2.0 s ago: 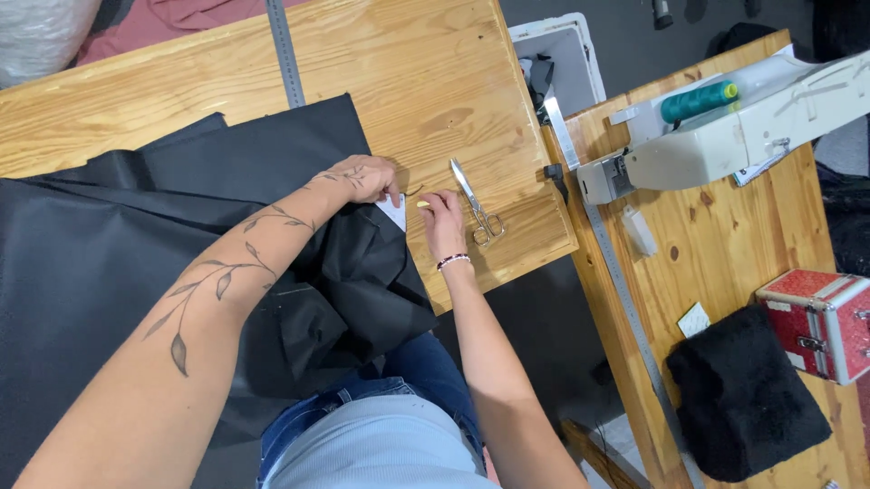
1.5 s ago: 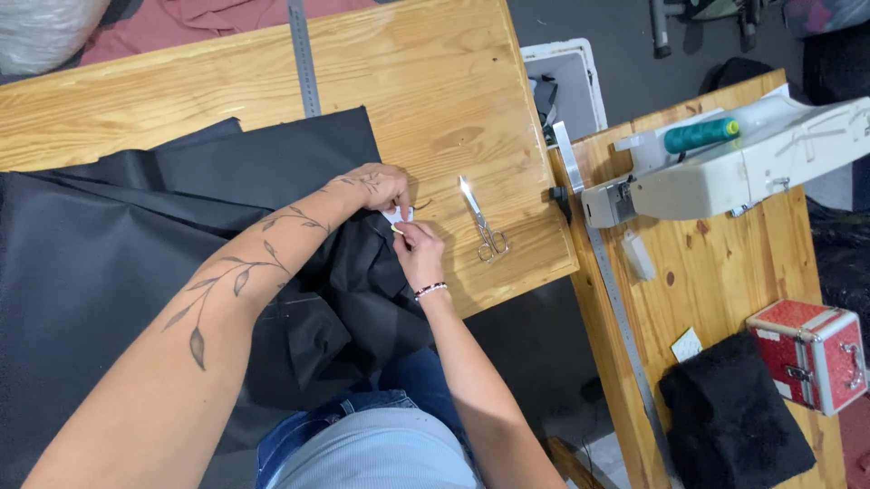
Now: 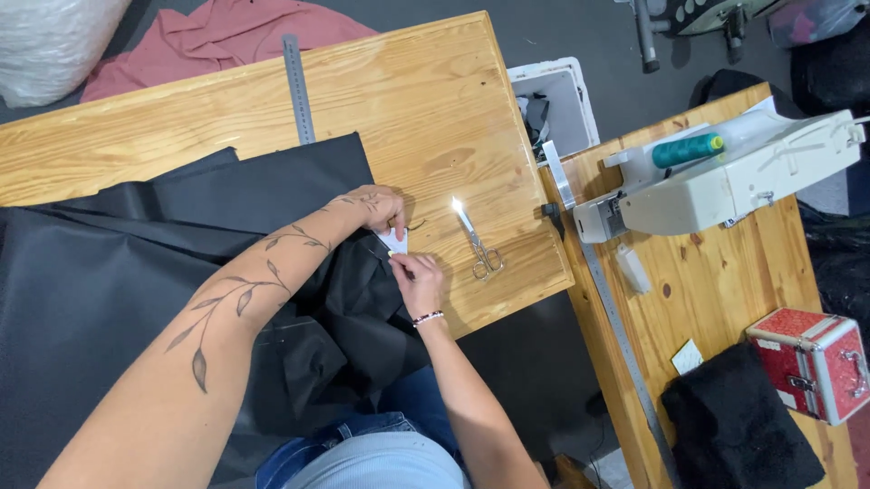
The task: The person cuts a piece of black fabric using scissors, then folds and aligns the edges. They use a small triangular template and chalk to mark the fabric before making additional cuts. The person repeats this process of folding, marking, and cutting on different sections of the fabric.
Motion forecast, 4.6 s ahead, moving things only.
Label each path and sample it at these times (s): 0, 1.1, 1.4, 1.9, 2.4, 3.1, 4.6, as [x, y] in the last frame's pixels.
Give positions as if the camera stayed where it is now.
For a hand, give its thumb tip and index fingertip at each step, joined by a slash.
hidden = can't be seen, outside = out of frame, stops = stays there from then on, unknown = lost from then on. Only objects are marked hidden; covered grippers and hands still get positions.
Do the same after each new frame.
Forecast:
large black fabric: [190, 299] [203, 313] [194, 358] [151, 416] [169, 406] [171, 395] [168, 391]
metal scissors: [474, 240] [476, 242] [474, 244] [445, 291] [441, 285] [444, 290] [442, 309]
small yellow chalk: [391, 254] [438, 274] stops
white triangular template: [396, 240] [417, 216] stops
left hand: [390, 236]/[404, 235] [386, 259]/[369, 229] [396, 282]/[390, 266] [377, 297]/[385, 278] [367, 261]/[358, 254] [361, 258]/[352, 246] [369, 267]/[357, 250]
right hand: [391, 262]/[391, 258] [474, 268]/[485, 259] [484, 269]/[487, 258] [469, 343]/[462, 303] [460, 331]/[457, 308] [463, 327]/[460, 306] [441, 331]/[449, 318]

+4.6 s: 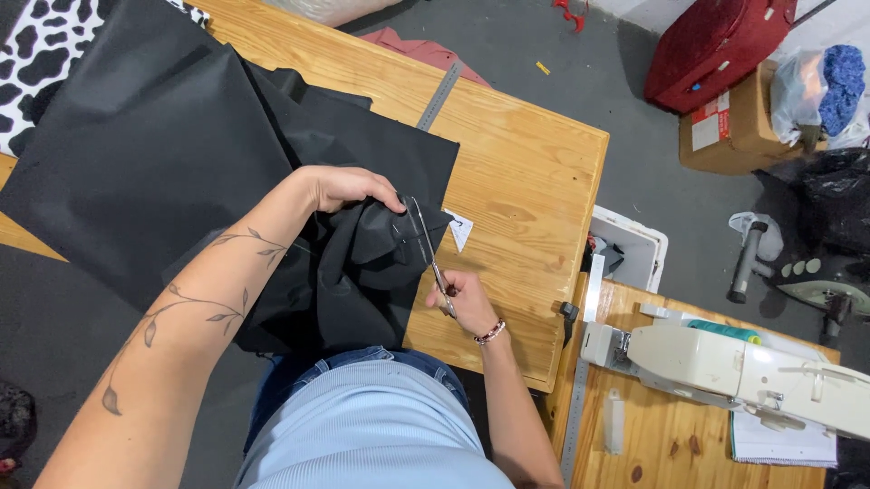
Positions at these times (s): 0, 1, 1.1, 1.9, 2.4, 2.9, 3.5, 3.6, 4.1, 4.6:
large black fabric: [211, 177] [236, 172] [242, 171] [271, 188] [256, 186] [220, 186] [185, 190] [171, 194] [166, 209] [166, 213]
metal scissors: [432, 261] [501, 276] [501, 274] [494, 288] stops
small black triangular fabric scrap: [440, 223] [440, 223] [440, 223] [587, 240] hidden hidden hidden hidden hidden hidden
left hand: [402, 210]/[401, 201] [413, 213]/[413, 213] [410, 203]/[410, 207] [400, 217]/[394, 193] [391, 241]/[393, 208] [332, 249]/[332, 229] [340, 326]/[328, 186] [292, 208]/[291, 160] [303, 252]/[312, 221] [258, 242]/[262, 247]
right hand: [416, 303]/[429, 301] [493, 313]/[500, 310] [495, 306]/[500, 302] [574, 246]/[573, 245] [511, 243]/[511, 244] [412, 210]/[416, 212] [354, 246]/[365, 248] [318, 274]/[327, 268] [330, 245]/[330, 233] [399, 200]/[403, 205]

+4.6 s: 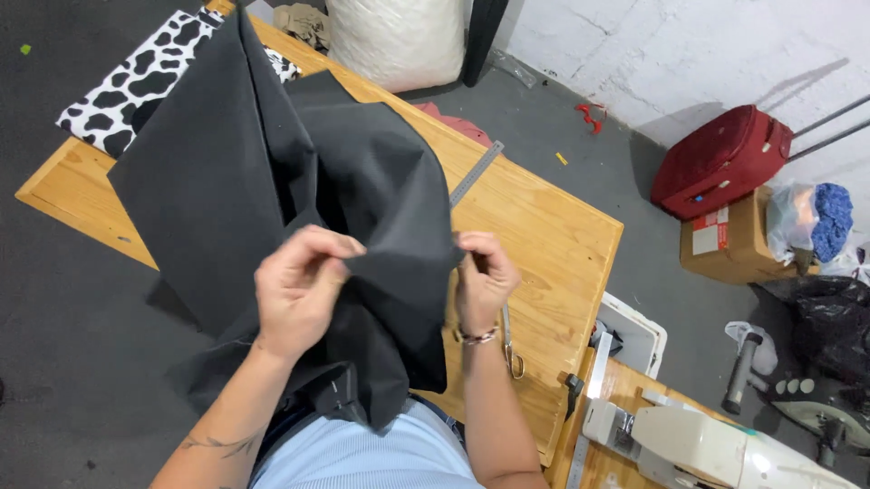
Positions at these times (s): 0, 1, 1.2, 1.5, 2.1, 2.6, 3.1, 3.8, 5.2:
left hand: [350, 253]/[352, 258] [374, 286]/[367, 225] [401, 283]/[415, 270] [401, 297]/[418, 297] [420, 310]/[429, 307] [422, 313]/[420, 303] [356, 286]/[389, 299] [380, 301]/[379, 314] [429, 323]/[437, 305]
right hand: [458, 242]/[460, 248] [421, 295]/[426, 260] [416, 292]/[425, 268] [439, 305]/[432, 301] [435, 322]/[431, 309] [478, 295]/[466, 294] [442, 282]/[442, 282] [469, 300]/[448, 307] [447, 286]/[445, 279]

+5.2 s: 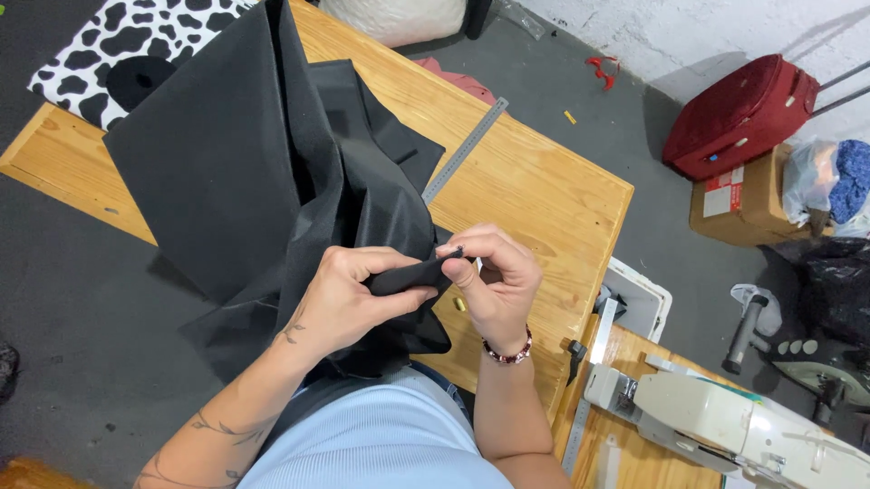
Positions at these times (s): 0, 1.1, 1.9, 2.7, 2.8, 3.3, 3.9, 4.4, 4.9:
large black fabric: [269, 190] [314, 181] [284, 185] [282, 194] [284, 194] [285, 195] [280, 193] [278, 192] [282, 197]
left hand: [425, 295]/[433, 276] [387, 293]/[393, 279] [406, 271]/[404, 260] [411, 268]/[412, 260] [418, 263]/[419, 255] [418, 263]/[425, 250] [414, 262]/[422, 258] [416, 265]/[433, 260] [433, 304]/[427, 281]
right hand: [443, 257]/[441, 248] [533, 250]/[537, 245] [505, 228]/[504, 224] [443, 269]/[426, 267] [444, 266]/[428, 266] [423, 269]/[443, 308] [443, 259]/[469, 282] [435, 272]/[454, 276] [484, 241]/[478, 248]

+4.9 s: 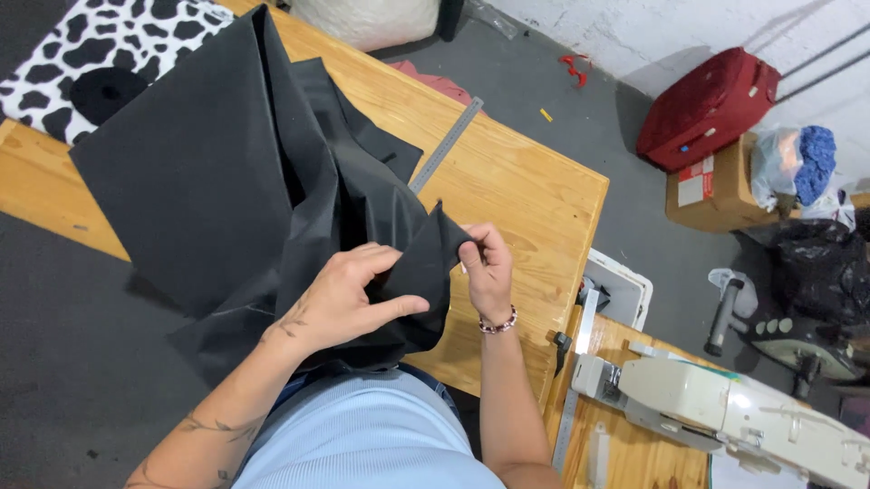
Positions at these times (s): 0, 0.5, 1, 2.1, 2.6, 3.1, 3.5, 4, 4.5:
large black fabric: [258, 204] [281, 196] [287, 178] [268, 166] stops
white triangular template: [466, 246] [466, 246] [466, 246] [468, 245] [436, 260] [434, 254] stops
left hand: [416, 303]/[409, 281] [431, 219]/[432, 209] [418, 251]/[427, 251] [412, 263]/[424, 264] [419, 258]/[426, 258] [425, 250]/[426, 253] [418, 256]/[413, 256] [399, 275]/[416, 259] [400, 277]/[421, 260]
right hand: [463, 239]/[458, 246] [463, 264]/[458, 264] [423, 282]/[429, 291] [460, 261]/[474, 265] [432, 276]/[438, 271] [429, 273]/[445, 256] [422, 270]/[429, 257] stops

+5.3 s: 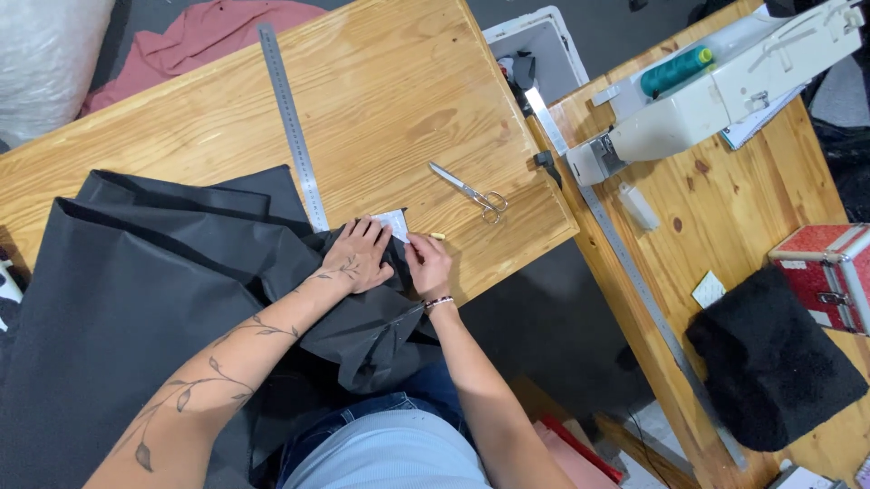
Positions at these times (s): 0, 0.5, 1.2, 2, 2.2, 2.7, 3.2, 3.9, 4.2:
small yellow chalk: [438, 235] [438, 235] [438, 235] [438, 235] [438, 235] [425, 233] [412, 231] [384, 232] [372, 223]
left hand: [386, 266]/[388, 228] [385, 267]/[388, 230] [382, 219]/[386, 222] stops
right hand: [404, 243]/[404, 234] [405, 244]/[401, 235] [408, 245]/[401, 236] [408, 245]/[403, 235] [408, 245]/[403, 235] [415, 243]/[410, 233] [406, 237]/[406, 227] [384, 236]/[381, 230] [370, 227]/[368, 224]

